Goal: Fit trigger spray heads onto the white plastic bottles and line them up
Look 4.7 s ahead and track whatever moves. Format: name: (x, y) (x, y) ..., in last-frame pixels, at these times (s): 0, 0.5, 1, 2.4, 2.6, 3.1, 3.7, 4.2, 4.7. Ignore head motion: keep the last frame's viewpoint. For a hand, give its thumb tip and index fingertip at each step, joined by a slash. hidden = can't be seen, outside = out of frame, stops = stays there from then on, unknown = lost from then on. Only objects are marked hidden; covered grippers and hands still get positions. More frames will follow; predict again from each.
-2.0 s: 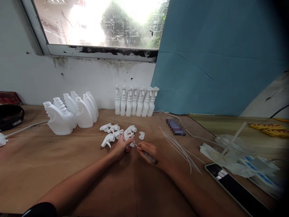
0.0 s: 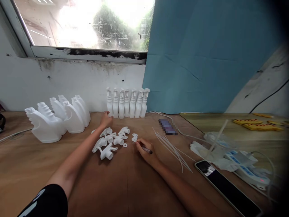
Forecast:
white plastic bottle: (110, 106) (107, 105) (124, 143) (89, 144) (72, 119) (68, 123) (65, 127) stops
white trigger spray head: (108, 92) (106, 90) (139, 113) (179, 116) (167, 119) (160, 125) (155, 133) (157, 134) (154, 134)
small screwdriver: (146, 149) (147, 148) (154, 138) (190, 129) (178, 127) (164, 133) (158, 138) hidden hidden
left hand: (112, 116)/(109, 112) (108, 109)/(106, 107) (117, 130)/(124, 133) (83, 151)/(88, 137) (83, 130)/(65, 116) (81, 133)/(61, 124) (77, 139)/(68, 134) (84, 140)/(82, 136) (83, 140)/(83, 138)
right hand: (137, 143)/(136, 146) (138, 142)/(136, 142) (147, 134)/(142, 133) (183, 119)/(177, 117) (170, 122)/(167, 123) (159, 128)/(160, 128) (157, 134)/(157, 129) (158, 135)/(158, 130) (155, 135)/(155, 131)

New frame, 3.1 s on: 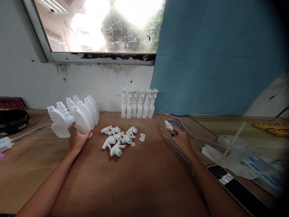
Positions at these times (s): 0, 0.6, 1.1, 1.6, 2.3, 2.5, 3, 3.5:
white trigger spray head: (169, 126) (164, 133) (167, 134) (163, 134) (164, 130) (161, 130) (153, 133) (151, 133)
small screwdriver: (174, 134) (167, 139) hidden hidden (166, 135) (165, 136) (155, 138) (154, 138)
left hand: (93, 130)/(76, 121) (90, 135)/(83, 130) (96, 136)/(94, 133) (95, 137)/(95, 135) (95, 137)/(94, 135) (96, 138)/(96, 137) (148, 177)/(149, 175) (151, 170)/(153, 168)
right hand: (168, 129)/(169, 129) (166, 135)/(165, 130) (167, 136)/(167, 131) (164, 136)/(163, 131) (164, 132)/(165, 128) (161, 132)/(163, 128) (156, 134)/(154, 130) (154, 135)/(152, 129)

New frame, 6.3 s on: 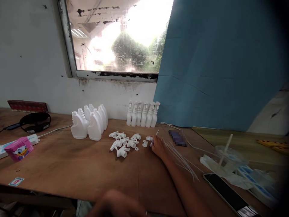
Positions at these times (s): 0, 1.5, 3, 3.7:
white trigger spray head: (150, 140) (130, 145) (131, 154) (131, 148)
small screwdriver: (152, 143) (151, 146) (153, 150) (155, 151)
left hand: outside (130, 142)/(132, 140) (134, 145)/(133, 148) (133, 144)/(132, 144)
right hand: (154, 144)/(150, 138) (145, 144)/(139, 140) (142, 150)/(142, 153) (147, 146)/(142, 146)

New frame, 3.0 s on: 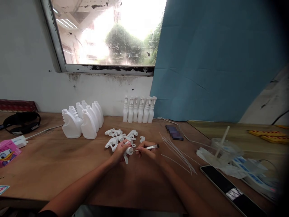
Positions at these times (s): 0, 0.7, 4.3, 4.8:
white trigger spray head: (128, 151) (127, 145) (128, 156) (128, 156)
small screwdriver: (150, 147) (153, 147) (154, 142) (156, 144)
right hand: (139, 147)/(139, 151) (144, 143)/(139, 143) (148, 138)/(144, 141) (150, 139)/(146, 141)

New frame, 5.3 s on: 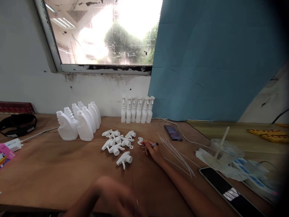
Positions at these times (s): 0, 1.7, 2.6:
white plastic bottle: (123, 113) (124, 113) (126, 132)
white trigger spray head: (124, 99) (125, 100) (138, 102)
small screwdriver: (152, 145) (157, 144) (163, 139)
right hand: (146, 142)/(141, 144) (151, 140)/(146, 143) (157, 132)/(152, 130)

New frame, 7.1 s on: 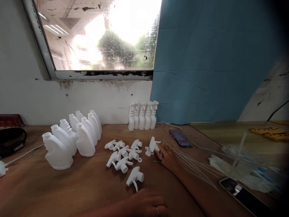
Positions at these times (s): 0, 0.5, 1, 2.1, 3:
white trigger spray head: (154, 145) (150, 150) (140, 163) (140, 166) (138, 167)
small screwdriver: (162, 154) (161, 160) (165, 165) (166, 182) (161, 186)
left hand: outside (155, 177)/(153, 174) (139, 160)/(140, 158) (143, 163)/(139, 162) (139, 160)/(141, 163)
right hand: (157, 150)/(155, 145) (154, 157)/(152, 150) (159, 162)/(152, 154) (154, 175)/(154, 180) (150, 182)/(143, 177)

